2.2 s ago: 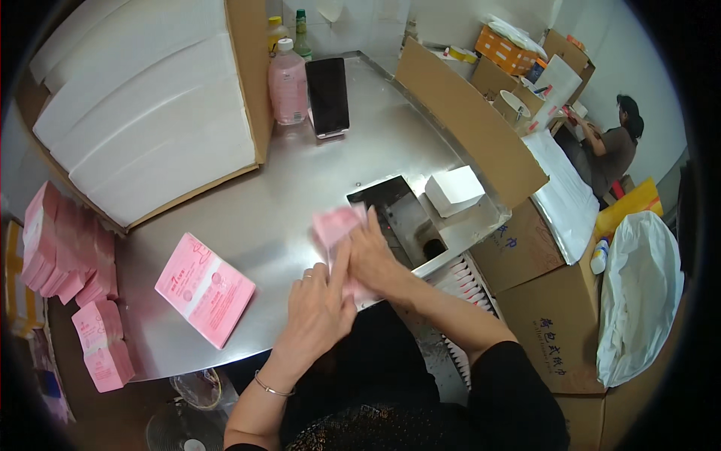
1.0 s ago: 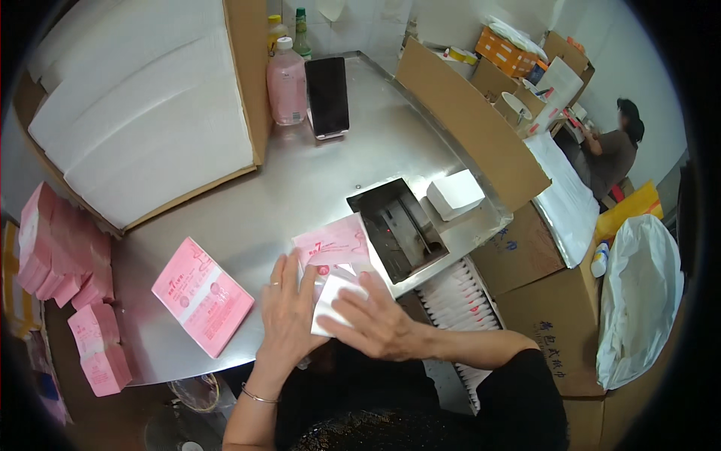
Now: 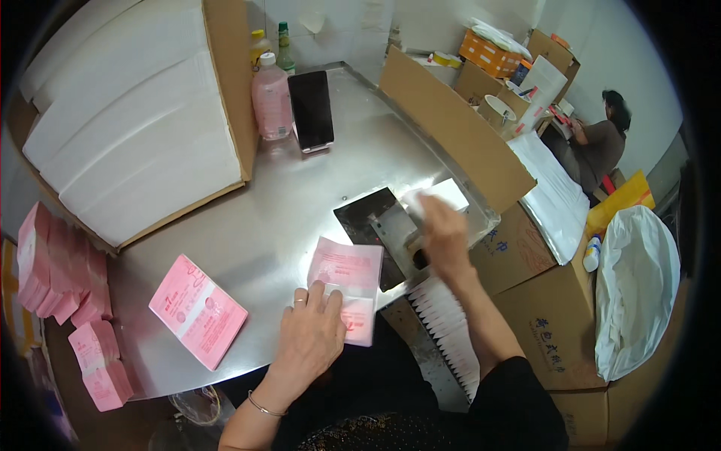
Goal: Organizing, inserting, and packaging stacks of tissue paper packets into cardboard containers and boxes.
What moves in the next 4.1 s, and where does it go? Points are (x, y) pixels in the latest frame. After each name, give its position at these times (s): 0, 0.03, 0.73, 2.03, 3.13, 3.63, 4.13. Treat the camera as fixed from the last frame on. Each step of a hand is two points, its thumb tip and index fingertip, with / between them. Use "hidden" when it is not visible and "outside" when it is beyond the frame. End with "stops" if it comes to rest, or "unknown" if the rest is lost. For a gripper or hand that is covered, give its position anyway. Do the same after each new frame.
pink tissue wrapper: (345, 289) (340, 289) (382, 227) hidden hidden hidden hidden
pink tissue wrapper: hidden hidden hidden hidden hidden (196, 305) (348, 284)
folded white tissues: (416, 203) (388, 220) hidden hidden hidden hidden hidden
folded white tissues: hidden hidden hidden hidden hidden (441, 198) (417, 208)
left hand: (334, 311)/(316, 291) (333, 314)/(319, 291) (261, 343)/(257, 334) (343, 309)/(328, 266) (344, 315)/(337, 265) (211, 338)/(201, 328) (343, 324)/(347, 296)
right hand: (425, 222)/(419, 201) (408, 244)/(400, 224) (396, 241)/(393, 228) (333, 291)/(329, 280) (339, 275)/(332, 258) (427, 216)/(432, 203) (421, 231)/(413, 211)

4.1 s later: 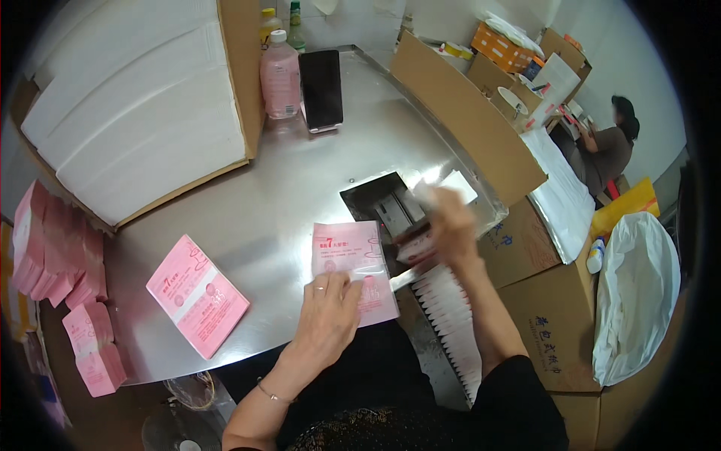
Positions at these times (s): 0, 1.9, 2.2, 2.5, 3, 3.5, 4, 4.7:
pink tissue wrapper: hidden (342, 224) (387, 237) (409, 227) hidden hidden hidden hidden
pink tissue wrapper: hidden hidden (194, 294) (197, 291) (337, 271) (333, 271) (340, 272) (343, 271)
folded white tissues: hidden hidden hidden (462, 185) (456, 184) (498, 154) (463, 185) (459, 185)
left hand: (346, 312)/(351, 282) (345, 301)/(346, 253) (279, 329)/(278, 319) (207, 323)/(199, 309) (338, 303)/(338, 294) (323, 308)/(307, 272) (324, 307)/(310, 273) (326, 305)/(315, 271)
right hand: (430, 220)/(423, 199) (340, 243)/(335, 228) (411, 232)/(412, 227) (450, 201)/(456, 202) (452, 204)/(449, 183) (493, 191)/(490, 165) (450, 206)/(452, 180) (456, 203)/(454, 182)

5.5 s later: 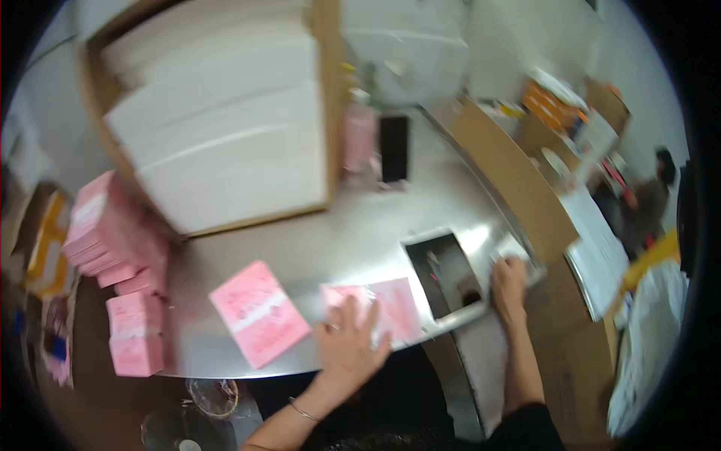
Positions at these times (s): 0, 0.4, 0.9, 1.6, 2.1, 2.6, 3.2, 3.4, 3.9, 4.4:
white tissue stack: (214, 96) (214, 96) (226, 88) (226, 91) (215, 99) (368, 220) (353, 225) (339, 230) (342, 217) (342, 243)
white tissue stack: hidden hidden hidden hidden hidden hidden hidden (414, 212) (475, 195) (475, 195)
left hand: (386, 333)/(376, 303) (322, 289)/(305, 253) (158, 132)/(121, 124) (160, 123)/(131, 108) (159, 152)/(123, 139) (323, 281)/(299, 239) (302, 236)/(283, 211) (306, 238)/(287, 221) (356, 227)/(302, 216) (345, 258)/(321, 208)
right hand: (500, 265)/(500, 268) (369, 161)/(374, 126) (294, 83)/(332, 52) (274, 84)/(307, 53) (275, 102)/(298, 63) (434, 234)/(452, 212) (391, 243)/(401, 214) (416, 234)/(429, 211) (356, 253)/(369, 218) (429, 238)/(438, 213)

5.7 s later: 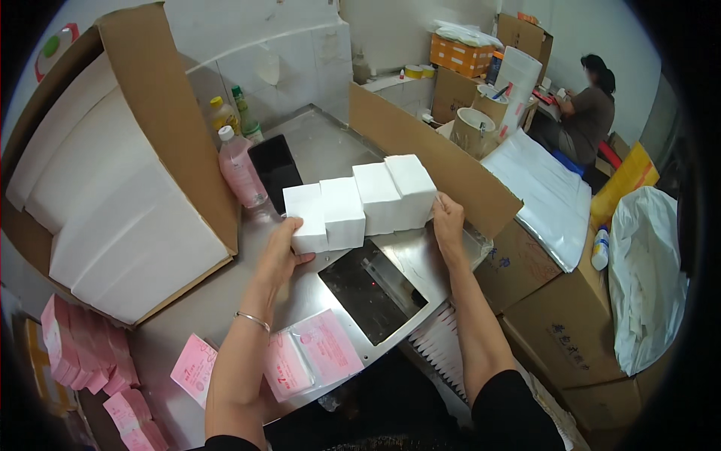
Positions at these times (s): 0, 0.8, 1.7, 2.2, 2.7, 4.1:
pink tissue wrapper: (312, 355) (312, 355) (301, 345) (312, 337) (345, 338) hidden
pink tissue wrapper: hidden hidden hidden hidden (211, 383) (217, 362)
white tissue stack: (305, 218) (357, 157) stops
white tissue stack: (412, 191) (431, 217) stops
white tissue stack: (377, 197) (405, 191) stops
white tissue stack: (342, 212) (378, 175) stops
left hand: (297, 215)/(303, 215) (345, 242)/(341, 230) (311, 374)/(294, 352) (333, 367)/(296, 346) (340, 367)/(330, 345) (224, 381)/(217, 375)
right hand: (434, 196)/(428, 191) (480, 261)/(481, 242) (434, 207)/(440, 200) (440, 201)/(445, 209) (424, 248)/(413, 223) (456, 204)/(455, 192)

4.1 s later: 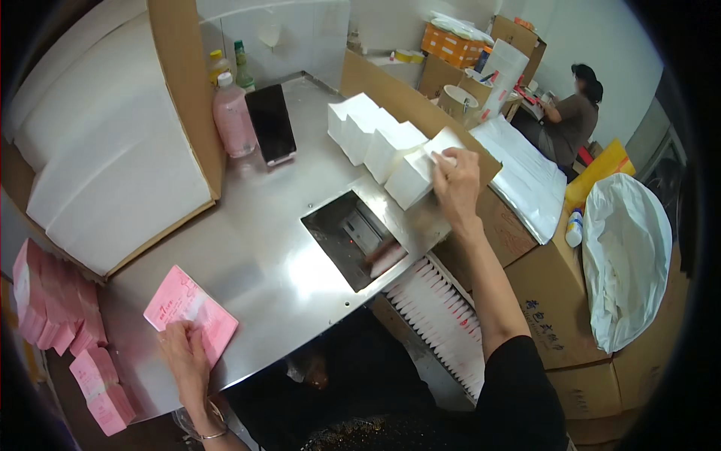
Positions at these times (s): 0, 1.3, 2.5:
pink tissue wrapper: (190, 313) (305, 287) hidden
pink tissue wrapper: hidden (191, 320) (306, 278)
folded white tissues: (444, 147) (314, 324) hidden
left hand: (197, 335)/(189, 328) (311, 332)/(292, 294) (307, 324)/(293, 284)
right hand: (441, 165)/(440, 155) (331, 312)/(319, 297) (329, 341)/(312, 329)

